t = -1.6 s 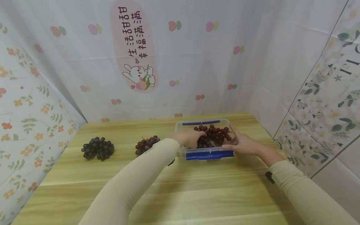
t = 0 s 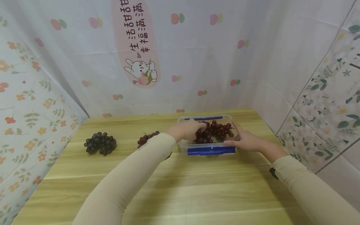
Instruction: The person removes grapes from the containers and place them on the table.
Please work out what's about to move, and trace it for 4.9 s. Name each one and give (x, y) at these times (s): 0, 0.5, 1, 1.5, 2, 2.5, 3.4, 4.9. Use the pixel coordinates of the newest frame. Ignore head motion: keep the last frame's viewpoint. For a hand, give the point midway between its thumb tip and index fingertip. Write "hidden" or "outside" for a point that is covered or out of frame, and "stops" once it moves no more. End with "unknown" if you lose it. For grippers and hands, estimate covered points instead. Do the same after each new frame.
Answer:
large bunch of dark red grapes: (204, 135) (204, 129) (204, 125) (202, 119) (199, 120) (193, 126) (180, 132) (122, 140)
left hand: (201, 135) (200, 128) (199, 123) (196, 118) (194, 120) (187, 130) (171, 139) (113, 148)

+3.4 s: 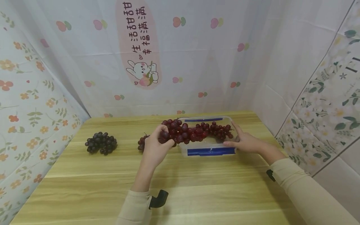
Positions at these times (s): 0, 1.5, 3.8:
large bunch of dark red grapes: (180, 132) (124, 140) hidden
left hand: (171, 138) (115, 147) unknown

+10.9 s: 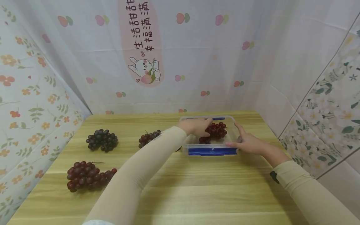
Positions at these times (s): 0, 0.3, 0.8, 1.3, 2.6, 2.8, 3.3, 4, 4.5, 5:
smaller bunch of bright red grapes: (214, 132) (215, 132) (214, 132) (213, 132) (216, 119) (217, 115) (220, 111) (215, 120) (198, 121) (192, 123)
left hand: (214, 131) (216, 135) (212, 136) (209, 134) (215, 112) (217, 108) (219, 103) (211, 112) (194, 113) (188, 115)

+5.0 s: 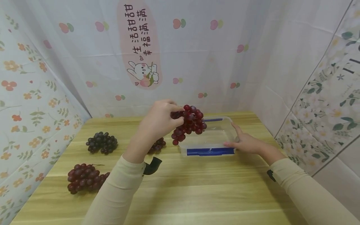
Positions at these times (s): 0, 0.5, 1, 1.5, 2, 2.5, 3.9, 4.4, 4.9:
smaller bunch of bright red grapes: (189, 123) (186, 134) (181, 139) (176, 143) (164, 149) (153, 164) (149, 171) stops
left hand: (185, 115) (181, 128) (175, 134) (170, 138) (157, 146) (148, 160) (155, 164) (154, 169) (154, 176)

